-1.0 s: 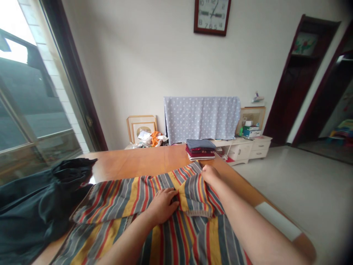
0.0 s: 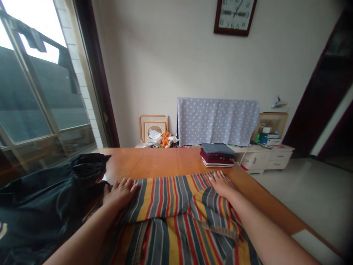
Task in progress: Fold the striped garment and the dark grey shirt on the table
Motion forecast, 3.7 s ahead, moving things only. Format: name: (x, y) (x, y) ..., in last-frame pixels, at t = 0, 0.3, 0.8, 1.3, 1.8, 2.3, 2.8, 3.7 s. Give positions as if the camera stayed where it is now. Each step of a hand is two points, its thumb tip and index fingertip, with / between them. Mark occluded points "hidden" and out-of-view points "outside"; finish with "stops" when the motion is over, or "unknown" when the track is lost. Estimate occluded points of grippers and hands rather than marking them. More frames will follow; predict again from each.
multicolored striped garment: (174, 219) (173, 222) (167, 238) (169, 251) (169, 263) outside outside outside
left hand: (137, 186)/(134, 182) (137, 185)/(133, 180) (117, 209)/(118, 205) (140, 235)/(143, 223) outside outside outside outside
right hand: (211, 179)/(215, 174) (211, 178)/(215, 173) (212, 202)/(214, 190) unknown

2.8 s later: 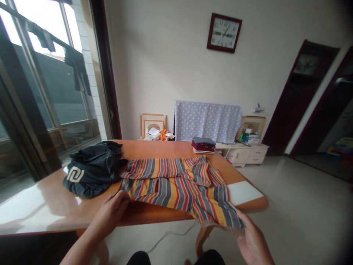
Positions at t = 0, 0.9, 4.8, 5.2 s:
multicolored striped garment: (178, 186) (174, 182) (169, 180) (169, 180)
left hand: (129, 200)/(129, 202) (123, 192)/(125, 191) (135, 157)/(133, 160) (134, 158)/(131, 155)
right hand: (236, 211)/(232, 206) (229, 188)/(231, 188) unknown

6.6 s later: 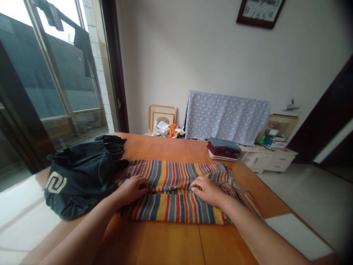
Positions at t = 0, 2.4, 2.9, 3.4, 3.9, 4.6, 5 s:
multicolored striped garment: (179, 193) (179, 193) (173, 194) (172, 194) (175, 193) (172, 192) (169, 191)
left hand: (146, 190)/(146, 190) (165, 174)/(165, 173) (137, 161)/(137, 161) (132, 165)/(128, 160) (132, 164)/(133, 162) (143, 172)/(141, 171) (142, 171)/(142, 168)
right hand: (194, 188)/(192, 188) (180, 180)/(178, 178) (179, 181)/(178, 179) (179, 180)/(178, 179) (180, 179)/(179, 180) (179, 175)/(179, 176) (204, 160)/(203, 162)

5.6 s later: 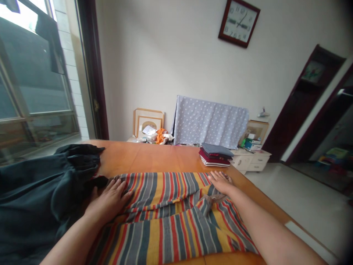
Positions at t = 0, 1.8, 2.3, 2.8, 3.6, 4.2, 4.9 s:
multicolored striped garment: (168, 212) (171, 215) (173, 216) (175, 213) (175, 197) (177, 196) (180, 207)
left hand: (129, 192)/(128, 184) (106, 220)/(110, 215) (95, 238)/(99, 228) unknown

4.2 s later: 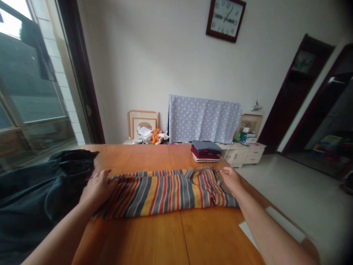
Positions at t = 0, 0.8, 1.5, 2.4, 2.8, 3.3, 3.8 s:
multicolored striped garment: (165, 192) (166, 202) (170, 234) (180, 240) (176, 228) (171, 217) (163, 221)
left hand: (118, 179)/(112, 173) (92, 217)/(92, 202) (154, 216)/(155, 207) (184, 222)/(199, 211) (185, 200)/(187, 199) (181, 194)/(182, 194) (183, 193)/(182, 193)
right hand: (221, 171)/(222, 168) (245, 210)/(238, 201) (254, 216)/(253, 222) (258, 228)/(257, 229) (241, 193)/(240, 194) (219, 189)/(216, 184) (214, 191)/(210, 191)

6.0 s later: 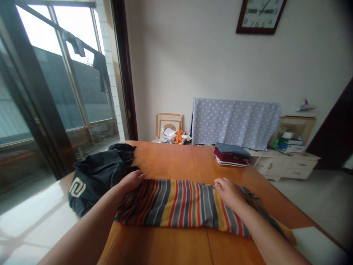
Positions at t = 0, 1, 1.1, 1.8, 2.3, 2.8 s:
right hand: (218, 186)/(215, 185) (210, 197)/(208, 188) (210, 197)/(208, 188) (228, 195)/(230, 187) stops

